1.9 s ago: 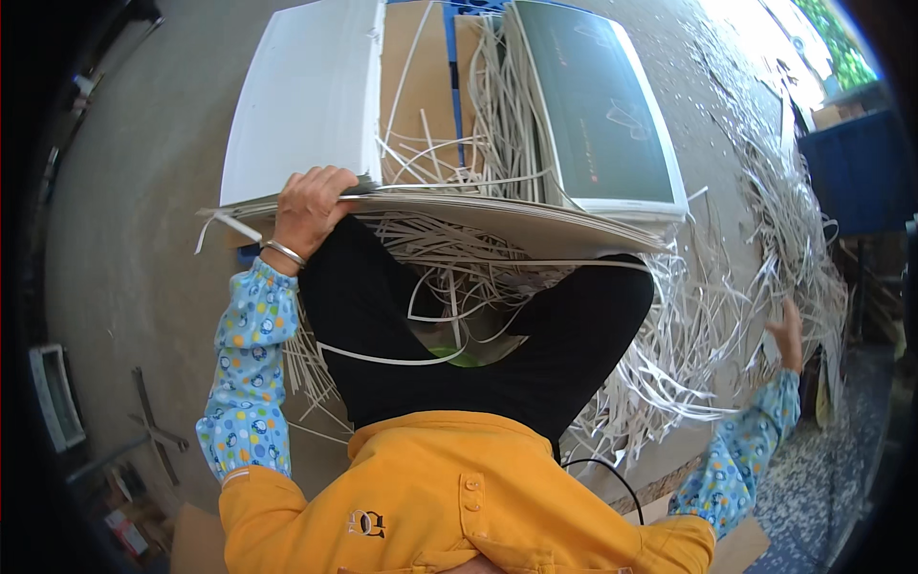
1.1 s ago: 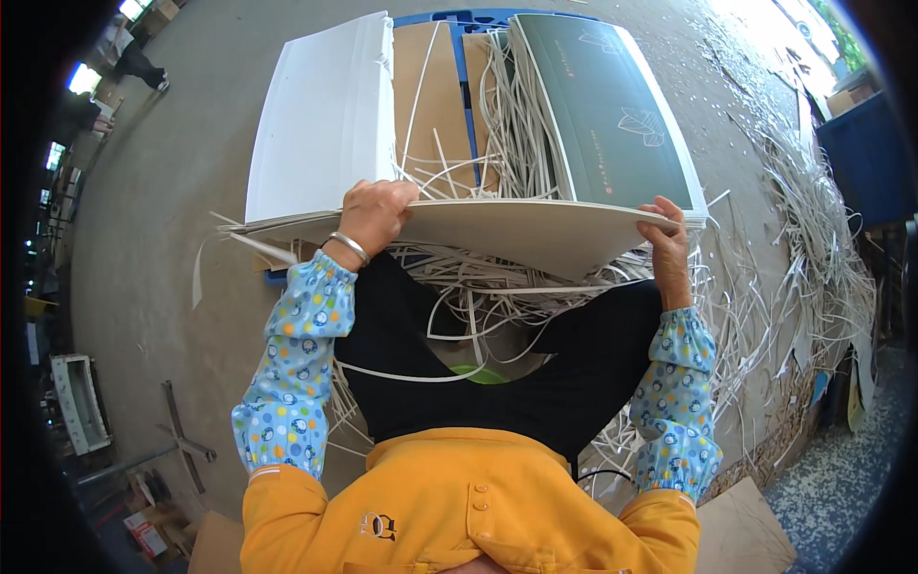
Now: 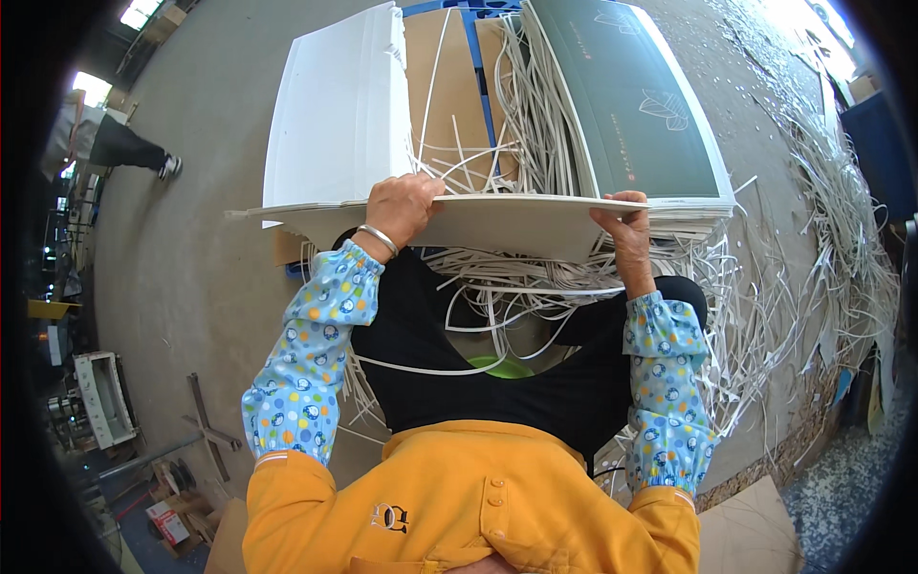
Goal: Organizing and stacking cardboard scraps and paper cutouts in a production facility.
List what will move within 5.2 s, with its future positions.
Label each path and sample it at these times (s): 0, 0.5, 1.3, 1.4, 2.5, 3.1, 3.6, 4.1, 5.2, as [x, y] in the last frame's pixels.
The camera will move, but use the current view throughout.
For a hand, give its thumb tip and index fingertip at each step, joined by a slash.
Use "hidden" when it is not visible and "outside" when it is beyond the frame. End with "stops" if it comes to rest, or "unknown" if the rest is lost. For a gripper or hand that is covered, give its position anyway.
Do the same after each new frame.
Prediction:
bundle of white die-cut cardboard sheets: [459, 222] [448, 160] [349, 121] [337, 118] [341, 89] [291, 118] [350, 134] [392, 191] [396, 210]
left hand: [437, 203]/[430, 197] [334, 172]/[335, 165] [180, 68]/[186, 61] [162, 63]/[170, 57] unknown
right hand: [598, 209]/[614, 201] [605, 225]/[610, 222] [480, 157]/[497, 120] [473, 155]/[489, 117] [387, 202]/[389, 180] [549, 229]/[554, 231] [642, 189]/[638, 187] [641, 132]/[661, 106] [593, 178]/[599, 170]

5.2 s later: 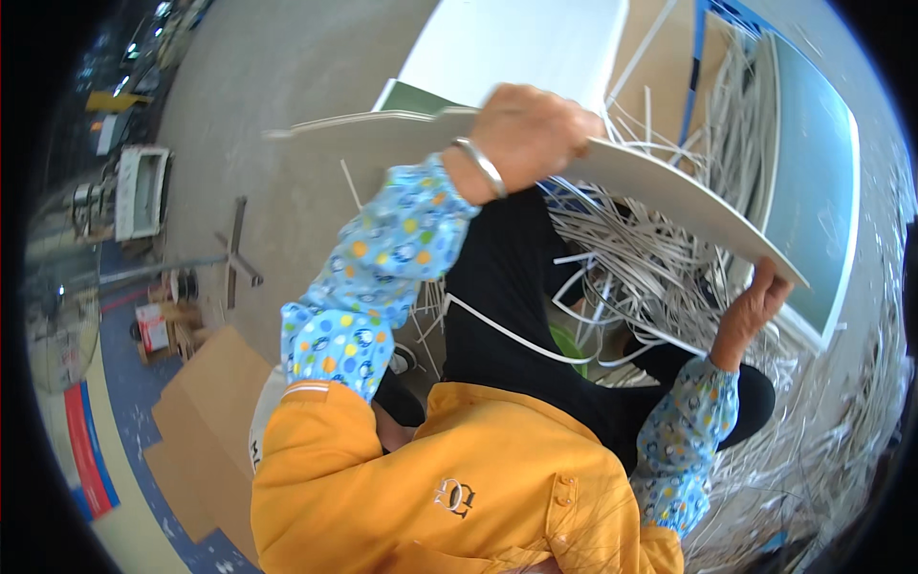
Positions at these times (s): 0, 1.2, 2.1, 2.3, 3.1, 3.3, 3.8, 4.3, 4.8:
bundle of white die-cut cardboard sheets: [595, 166] [501, 134] [586, 179] [592, 175] [568, 167] [559, 175] [523, 147] [531, 116] [809, 111]
left hand: [579, 146]/[571, 137] [357, 105]/[344, 97] [489, 139]/[489, 126] [522, 139]/[518, 128] [538, 138]/[529, 128] [536, 142]/[538, 124] [440, 122]/[430, 118] [462, 8]/outside [609, 206]/[579, 185]
right hand: [766, 260]/[771, 255] [752, 216]/[748, 204] [731, 254]/[748, 244] [726, 247]/[749, 240] [673, 184]/[708, 155] [605, 163]/[619, 144] [603, 165]/[613, 162] [694, 150]/[700, 151] [876, 263]/[874, 252]

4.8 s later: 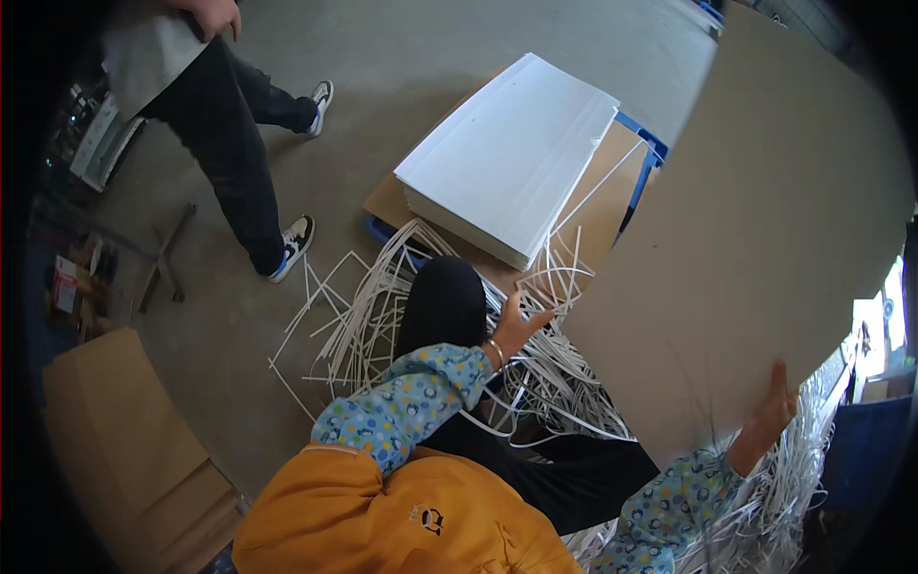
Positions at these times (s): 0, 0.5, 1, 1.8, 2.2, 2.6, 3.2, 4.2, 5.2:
bundle of white die-cut cardboard sheets: [739, 251] [669, 349] [654, 342] stops
left hand: [548, 315]/[522, 292] [571, 316]/[571, 315] [581, 326]/[580, 329] unknown
right hand: [781, 362]/[781, 354] [664, 402]/[659, 396] [631, 420]/[653, 399] [652, 399]/[643, 392] stops

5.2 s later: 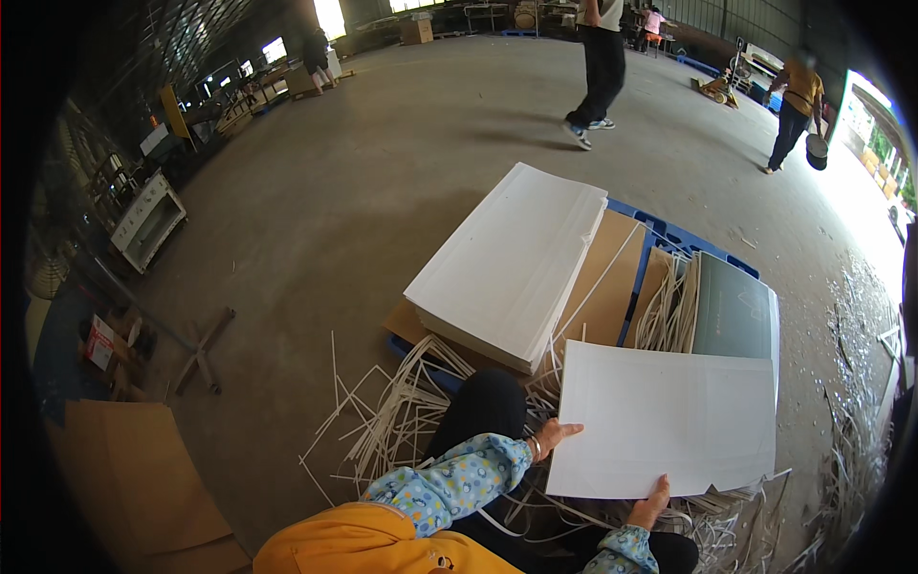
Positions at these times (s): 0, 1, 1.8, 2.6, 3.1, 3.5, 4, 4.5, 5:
bundle of white die-cut cardboard sheets: [666, 422] [671, 424] [691, 428] [679, 428] [659, 327] [526, 227] [511, 269] stops
left hand: [583, 427]/[583, 427] [586, 427]/[586, 429] [607, 464]/[609, 445] [591, 475]/[596, 449] [532, 409]/[534, 387] [482, 314]/[491, 315] [496, 331]/[500, 333] [480, 334]/[483, 343] [427, 303]/[417, 301]
right hand: [668, 476]/[662, 471] [667, 474]/[660, 471] [677, 473]/[671, 459] [679, 458]/[665, 442] [683, 373]/[672, 358] [598, 283]/[591, 273] [551, 336]/[549, 340] [559, 330]/[560, 338] [554, 338]/[563, 351]

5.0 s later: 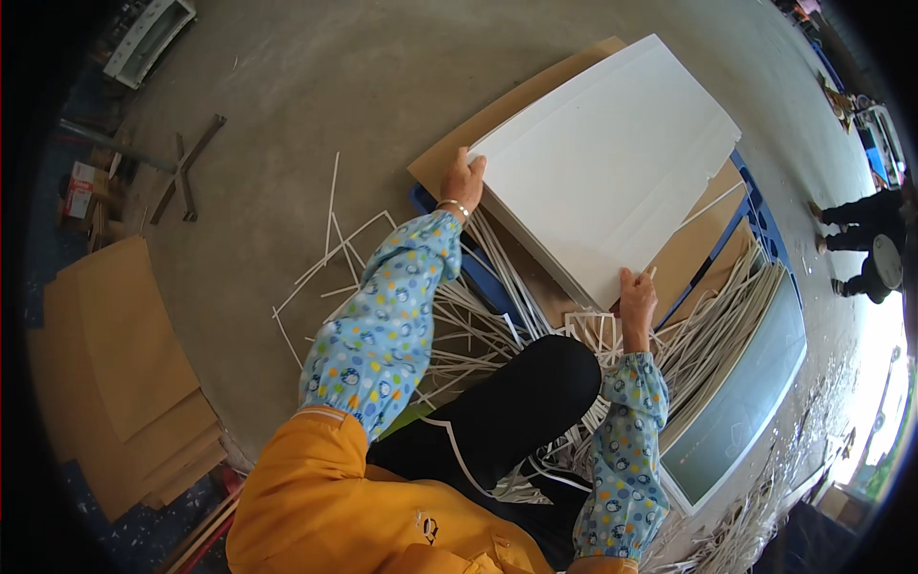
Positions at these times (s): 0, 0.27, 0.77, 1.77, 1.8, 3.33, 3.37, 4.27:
bundle of white die-cut cardboard sheets: [602, 165] [603, 162] [612, 160] [615, 146] stops
left hand: [481, 156]/[466, 149] [483, 161]/[467, 143] [475, 188]/[463, 159] [476, 200]/[482, 169] [481, 204]/[488, 173] [549, 398]/[561, 387] stops
right hand: [624, 268]/[625, 287] [619, 272]/[624, 287] [603, 289]/[626, 291] [657, 413]/[681, 405] [656, 421]/[682, 414] [668, 448]/[665, 452] stops

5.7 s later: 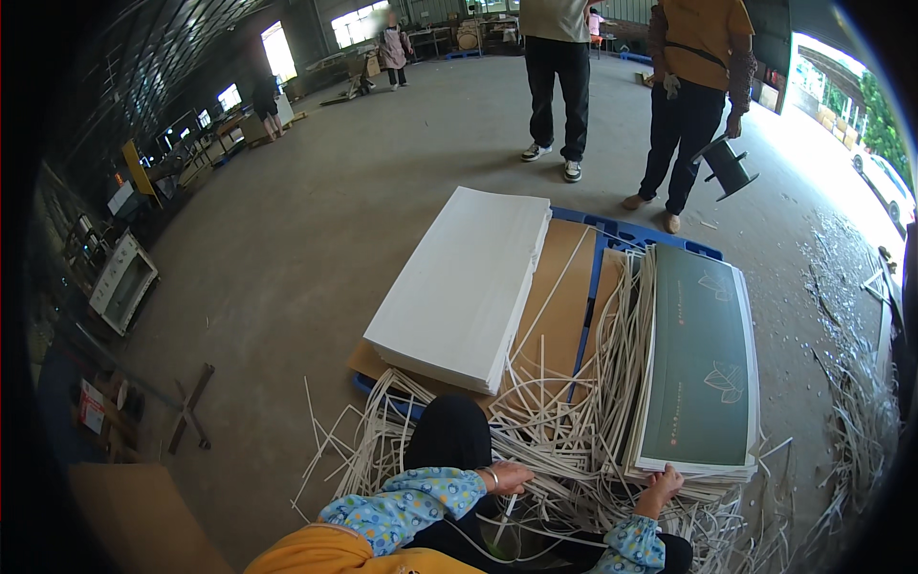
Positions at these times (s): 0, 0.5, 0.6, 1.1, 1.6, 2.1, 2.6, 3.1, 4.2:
right hand: [670, 464]/[672, 467] [670, 465]/[671, 467] [670, 465]/[671, 467] [669, 465]/[671, 466] [669, 465]/[671, 467] [670, 465]/[671, 467] [674, 465]/[680, 467] [685, 413]/[706, 397] [701, 432]/[703, 426]

